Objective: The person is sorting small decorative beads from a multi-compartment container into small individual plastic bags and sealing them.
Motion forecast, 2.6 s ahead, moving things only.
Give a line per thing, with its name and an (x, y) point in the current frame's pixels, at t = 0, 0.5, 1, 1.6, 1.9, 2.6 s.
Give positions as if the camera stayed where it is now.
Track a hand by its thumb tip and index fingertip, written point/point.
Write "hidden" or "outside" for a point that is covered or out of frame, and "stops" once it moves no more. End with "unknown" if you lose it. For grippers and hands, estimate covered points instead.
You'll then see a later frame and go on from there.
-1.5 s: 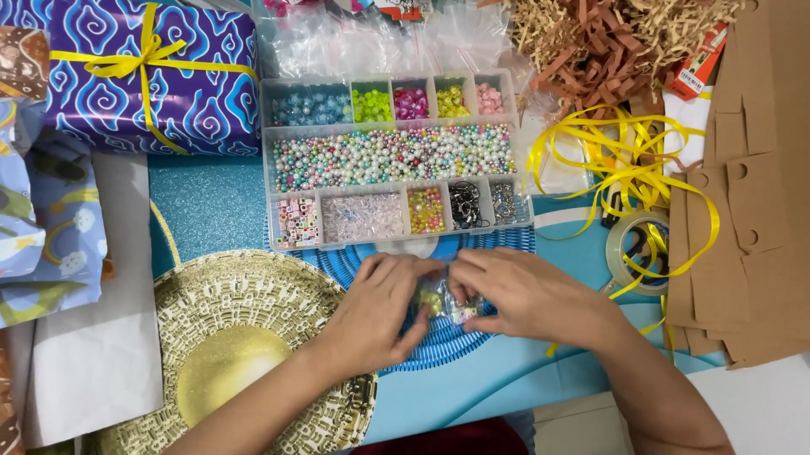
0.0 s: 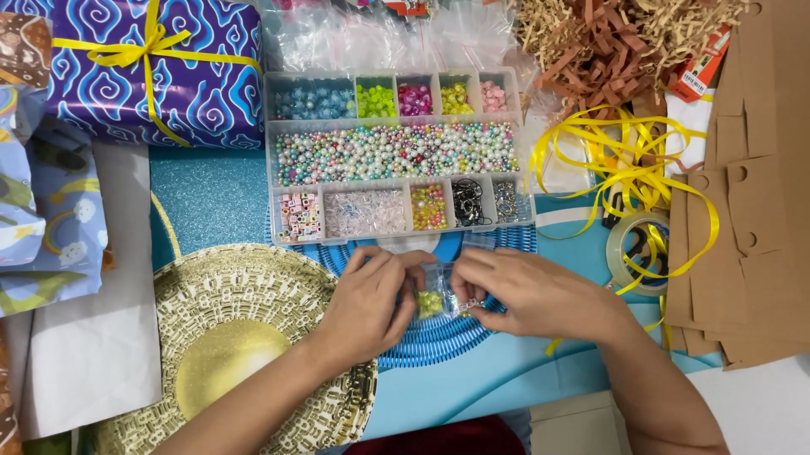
left hand: (406, 283)/(430, 264) (420, 300)/(443, 281) (420, 292)/(430, 284) (403, 360)/(406, 348) (395, 355)/(399, 346) (398, 344)/(396, 323)
right hand: (477, 312)/(458, 299) (489, 284)/(480, 292) (554, 281)/(559, 283) (573, 358)/(582, 369) (720, 303)/(724, 319) outside

